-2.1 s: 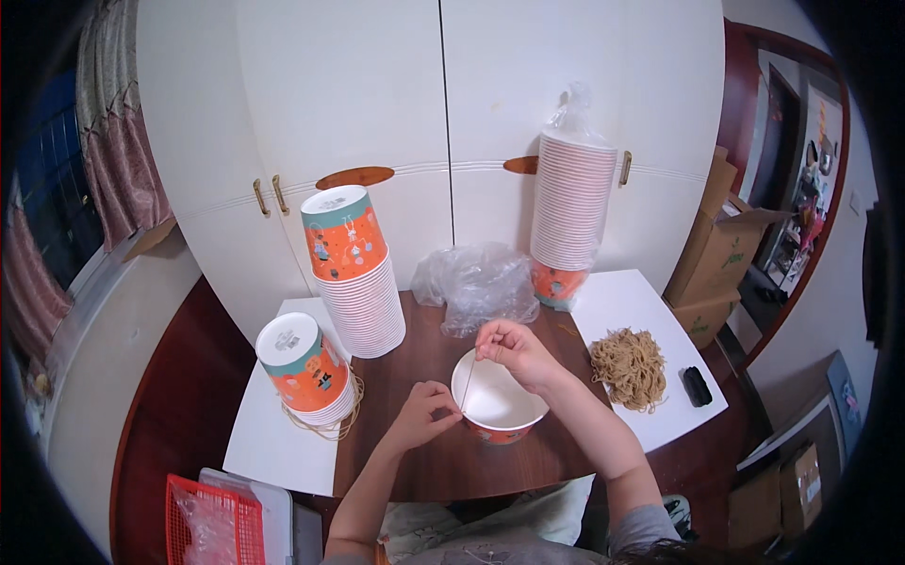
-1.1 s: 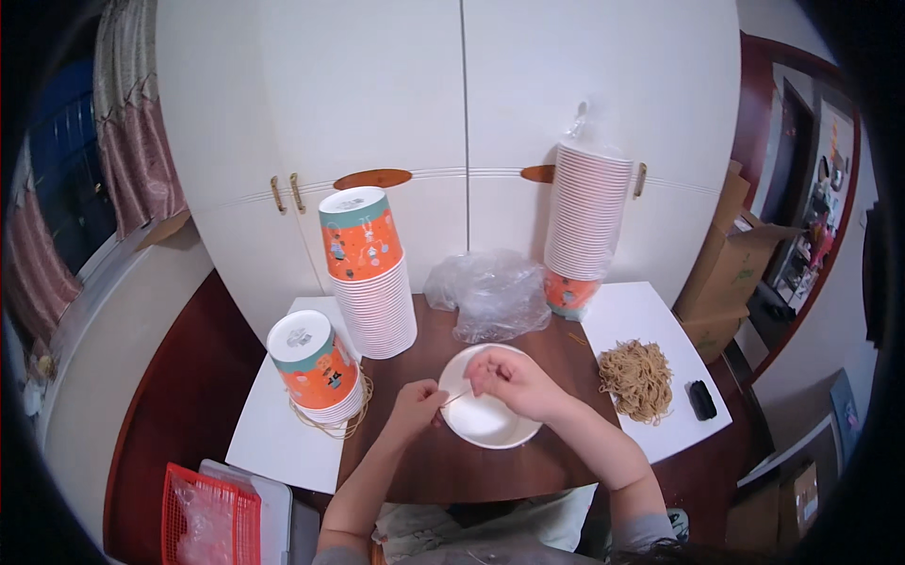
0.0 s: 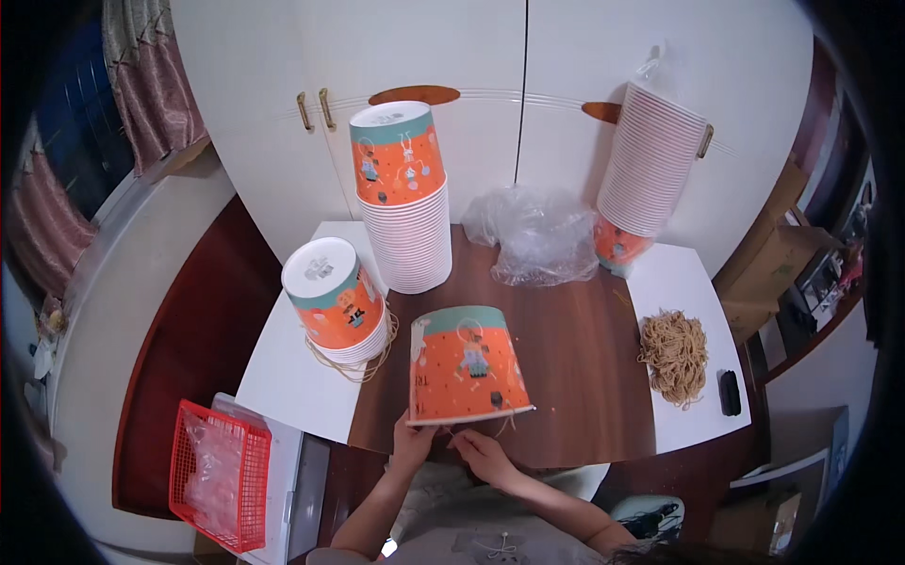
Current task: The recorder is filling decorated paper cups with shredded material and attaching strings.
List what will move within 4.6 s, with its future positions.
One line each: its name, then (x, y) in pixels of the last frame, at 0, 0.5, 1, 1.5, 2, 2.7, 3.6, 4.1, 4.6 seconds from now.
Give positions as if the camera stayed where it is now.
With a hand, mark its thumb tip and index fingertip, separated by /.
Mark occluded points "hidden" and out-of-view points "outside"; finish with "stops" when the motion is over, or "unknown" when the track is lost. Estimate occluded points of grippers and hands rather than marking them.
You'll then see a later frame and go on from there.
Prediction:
orange Halloween paper bucket: (467, 367) (482, 377) (480, 384) (477, 381) (481, 373) (311, 247) (331, 284) (329, 290) (348, 292)
piece of tan twine: (498, 431) (492, 446) (498, 456) (501, 461) (479, 484) (391, 326) (346, 357) (353, 369) hidden
orange Halloween paper bucket: (397, 154) (397, 154) (397, 154) (397, 154) (397, 154) (397, 154) (397, 154) (397, 154) (421, 150)
left hand: (435, 415)/(436, 409) (439, 445)/(451, 445) (450, 454)/(461, 453) (441, 448)/(452, 449) (437, 423)/(416, 411) (280, 287)/(269, 286) (297, 310)/(294, 306) (314, 309)/(315, 279) (385, 183)/(379, 143)
right hand: (456, 442)/(451, 444) (446, 466)/(448, 462) (449, 478)/(455, 475) (453, 483)/(459, 480) (464, 498)/(467, 492) (379, 369)/(375, 361) (352, 368)/(351, 362) (363, 404)/(350, 392) unknown

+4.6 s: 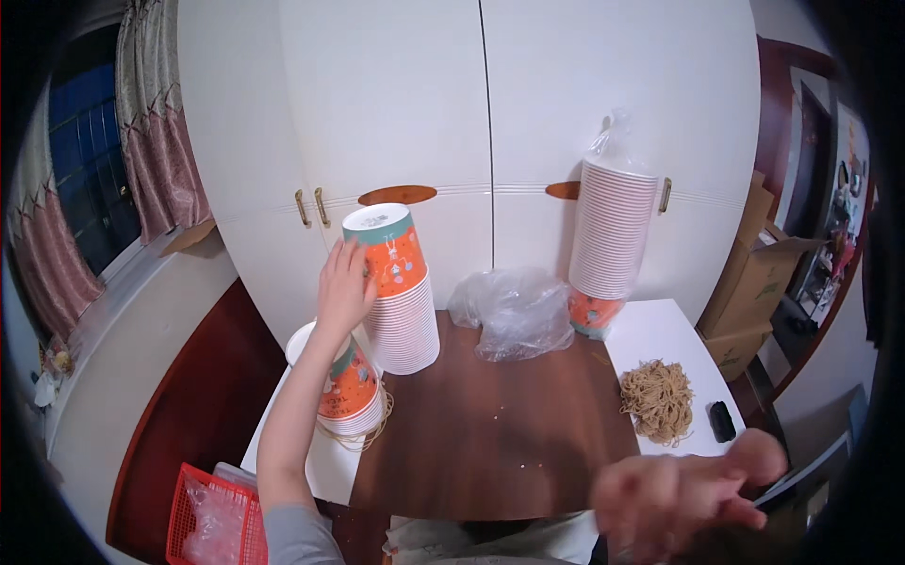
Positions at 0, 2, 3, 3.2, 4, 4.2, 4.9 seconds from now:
orange Halloween paper bucket: (386, 251) (455, 413) (517, 451) stops
piece of tan twine: hidden hidden hidden hidden (551, 392) (546, 395) (509, 430)
left hand: (357, 283)/(349, 249) (407, 402)/(425, 383) (420, 456)/(426, 449) (417, 462)/(423, 457) (481, 444)/(483, 428) (518, 443)/(515, 414) (489, 465)/(478, 460)
right hand: (761, 521)/(758, 510) (493, 485)/(492, 470) (620, 400)/(621, 397) (627, 391)/(628, 388) (568, 365)/(560, 368) (541, 390)/(532, 393) (497, 450)/(487, 429)

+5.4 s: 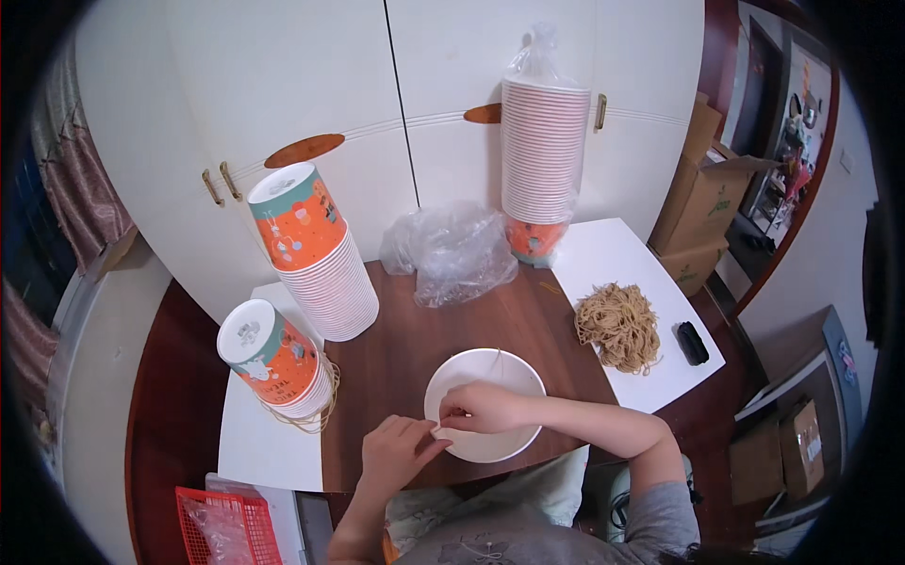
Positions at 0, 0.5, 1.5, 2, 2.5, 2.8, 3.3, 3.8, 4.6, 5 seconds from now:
piece of tan twine: (481, 387) (479, 385) (481, 382) (480, 383) (478, 383) (452, 415) (456, 395) (458, 401) (472, 404) (466, 405)
left hand: (443, 437)/(431, 429) (430, 447)/(426, 436) (434, 444)/(430, 431) (433, 444)/(429, 433) (430, 436)/(426, 426) (393, 429)/(394, 429) (424, 412)/(426, 404) (431, 420)/(433, 412) (425, 420)/(423, 415) (424, 425)/(416, 413)
right hand: (446, 425)/(447, 420) (447, 423)/(446, 418) (439, 424)/(441, 420) (438, 423)/(442, 421) (437, 426)/(440, 423) (449, 424)/(445, 415) (454, 411)/(441, 412) (446, 419)/(439, 412) (440, 446)/(438, 438) (433, 431)/(430, 422)

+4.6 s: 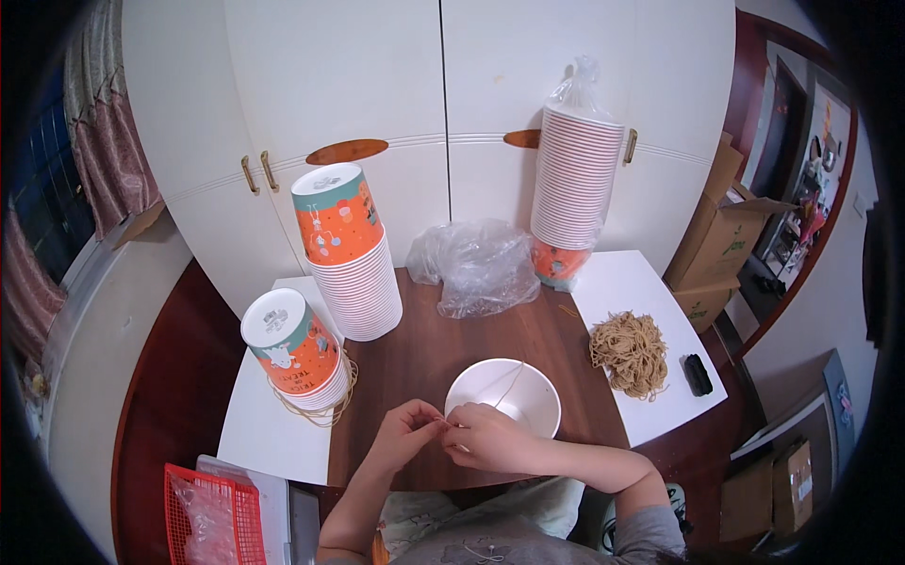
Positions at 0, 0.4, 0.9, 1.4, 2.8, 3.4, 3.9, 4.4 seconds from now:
left hand: (442, 422)/(440, 418) (441, 427)/(433, 415) (435, 443)/(431, 436) (431, 440)/(434, 433) (439, 432)/(445, 431) stops

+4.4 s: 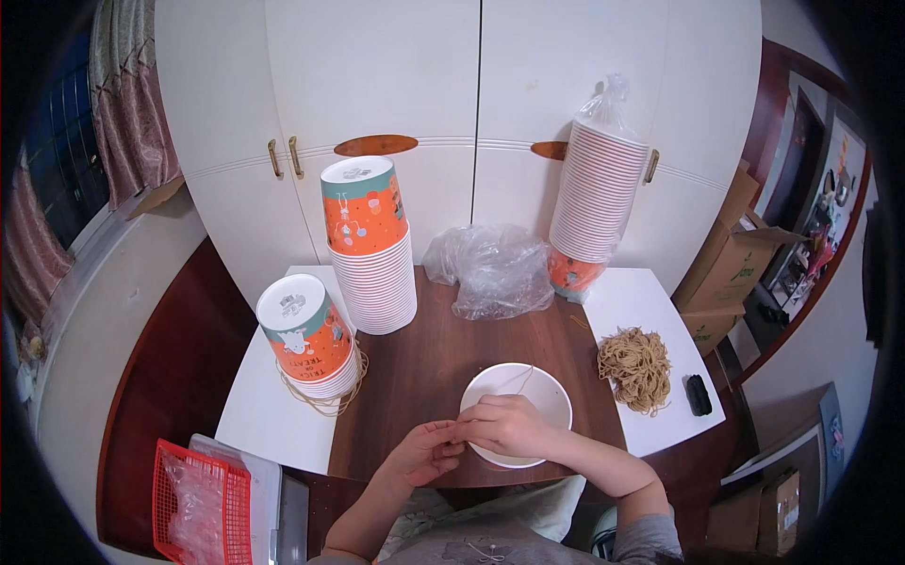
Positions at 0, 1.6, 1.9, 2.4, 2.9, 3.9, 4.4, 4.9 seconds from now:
orange Halloween paper bucket: (516, 415) (516, 415) (516, 415) (516, 415) (516, 415) (535, 416) (545, 416) (537, 412)
piece of tan twine: (499, 410) (493, 407) (491, 409) (487, 409) (477, 391) (555, 368) (545, 392) (530, 407)
left hand: (455, 427)/(460, 427) (457, 421)/(458, 419) (454, 420)/(453, 418) (457, 426)/(455, 418) (445, 425)/(441, 420) (560, 506)/(567, 476) (513, 415)/(504, 370) (489, 402)/(493, 391)
right hand: (474, 438)/(461, 431) (474, 423)/(473, 418) (474, 425)/(475, 419) (476, 424)/(476, 421) (459, 404)/(445, 393) (549, 294)/(541, 282) (558, 339)/(551, 327) (538, 390)/(526, 379)

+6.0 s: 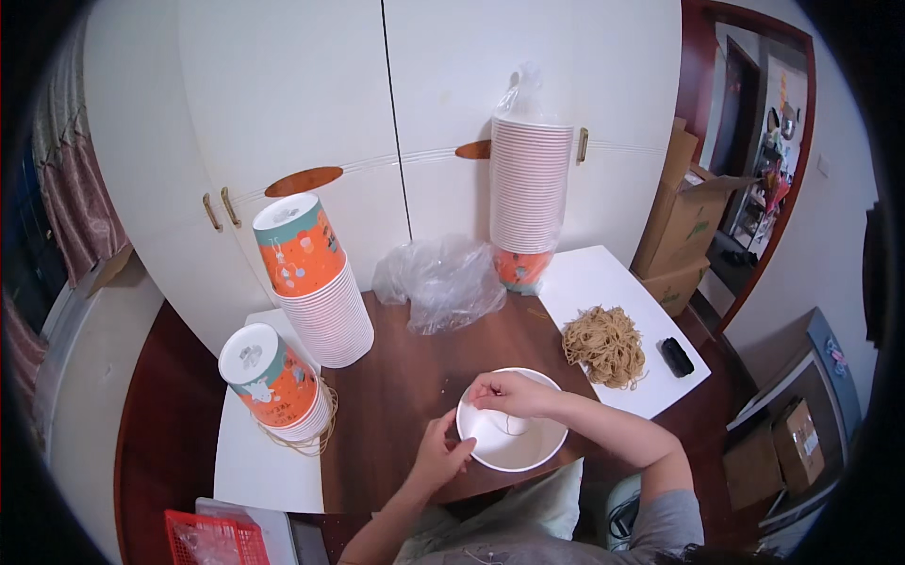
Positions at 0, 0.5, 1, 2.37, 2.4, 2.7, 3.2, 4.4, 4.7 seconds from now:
piece of tan twine: (509, 425) (494, 437) (491, 434) (487, 444) (487, 444) (488, 445) (487, 445) (469, 423) (467, 415)
left hand: (471, 440)/(460, 412) (468, 461)/(449, 428) (466, 462)/(450, 431) (470, 462)/(454, 434) (470, 462)/(455, 434) (471, 459)/(459, 432) (453, 438)/(454, 434) (460, 422)/(466, 421) (449, 422)/(451, 422)
right hand: (474, 404)/(470, 403) (474, 428)/(470, 428) (468, 428)/(471, 426) (463, 434)/(468, 424) (464, 434)/(469, 423) (465, 434)/(471, 421) (465, 435)/(466, 424) (476, 423)/(473, 417) (483, 419)/(483, 413)

